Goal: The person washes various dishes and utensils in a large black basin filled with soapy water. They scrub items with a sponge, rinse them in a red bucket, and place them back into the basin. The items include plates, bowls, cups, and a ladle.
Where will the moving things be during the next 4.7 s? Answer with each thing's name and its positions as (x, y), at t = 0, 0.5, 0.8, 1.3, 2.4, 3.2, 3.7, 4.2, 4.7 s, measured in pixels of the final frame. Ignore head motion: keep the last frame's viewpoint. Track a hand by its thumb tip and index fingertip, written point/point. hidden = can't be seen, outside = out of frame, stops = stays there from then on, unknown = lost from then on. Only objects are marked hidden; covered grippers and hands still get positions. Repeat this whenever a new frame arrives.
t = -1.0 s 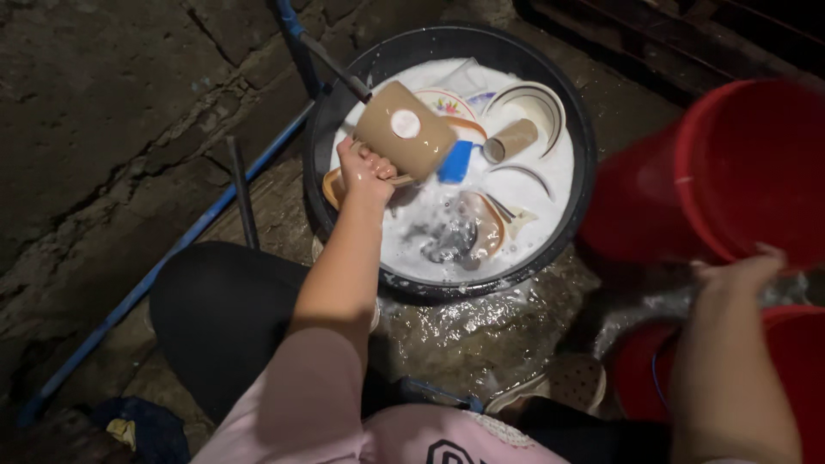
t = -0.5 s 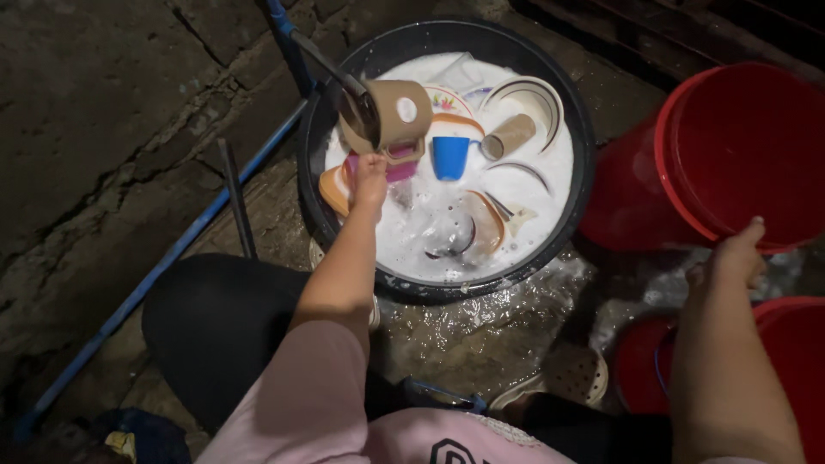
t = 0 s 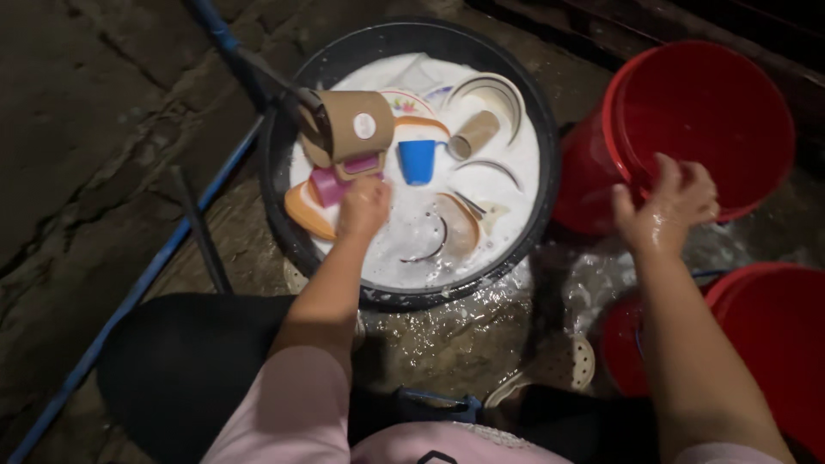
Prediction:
tan plastic pitcher with round sticker: (351, 126) (351, 126) (351, 126) (351, 126) (354, 138) (350, 129) (352, 131) (364, 143) (559, 126)
red plastic bucket: (673, 139) (673, 139) (673, 139) (673, 139) (673, 139) (673, 139) (672, 144) (682, 148) (726, 143)
small dark metal bowl: (423, 236) (423, 236) (437, 221) (421, 227) (410, 231) hidden hidden hidden hidden
left hand: (389, 188)/(384, 193) (408, 246)/(399, 216) (417, 263)/(441, 235) (430, 252)/(415, 239) (363, 155)/(342, 138) (370, 169)/(365, 169) (372, 173)/(365, 173) (367, 164)/(358, 161) (581, 144)/(563, 128)
right hand: (626, 195)/(665, 168) (471, 266)/(469, 235) (467, 262)/(469, 242) (438, 255)/(453, 236) (444, 264)/(444, 241) (564, 217)/(571, 182) (651, 212)/(685, 199) (667, 209)/(693, 224) (686, 146)/(696, 132)

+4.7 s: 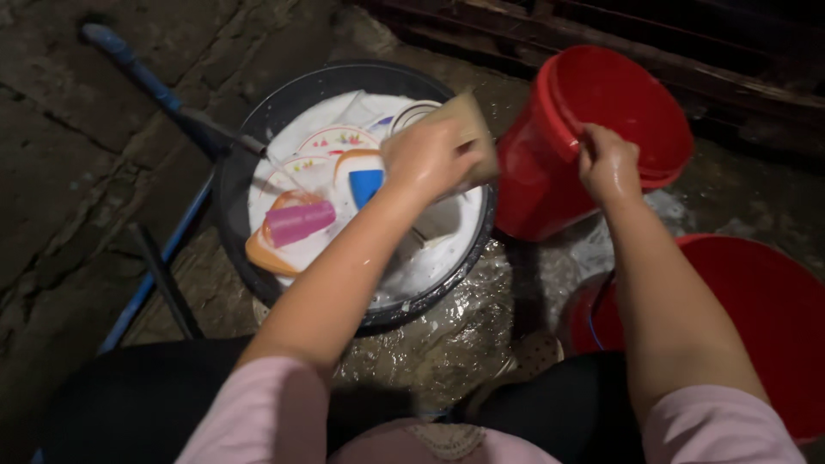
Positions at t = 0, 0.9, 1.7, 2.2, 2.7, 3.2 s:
tan plastic pitcher with round sticker: (451, 144) (450, 114) (325, 225) (315, 221) (345, 225) (340, 222)
red plastic bucket: (590, 139) (615, 154) (607, 110) (632, 91) (607, 117) (587, 148)
left hand: (475, 157)/(460, 145) (476, 148)/(479, 140) (320, 203)/(307, 199) (285, 211)/(276, 210) (316, 202)/(313, 214) (298, 199)/(300, 213)
right hand: (574, 145)/(579, 132) (592, 151)/(633, 141) (712, 139)/(693, 125) (708, 149)/(684, 130) (627, 119)/(660, 104) (555, 193)/(587, 161)

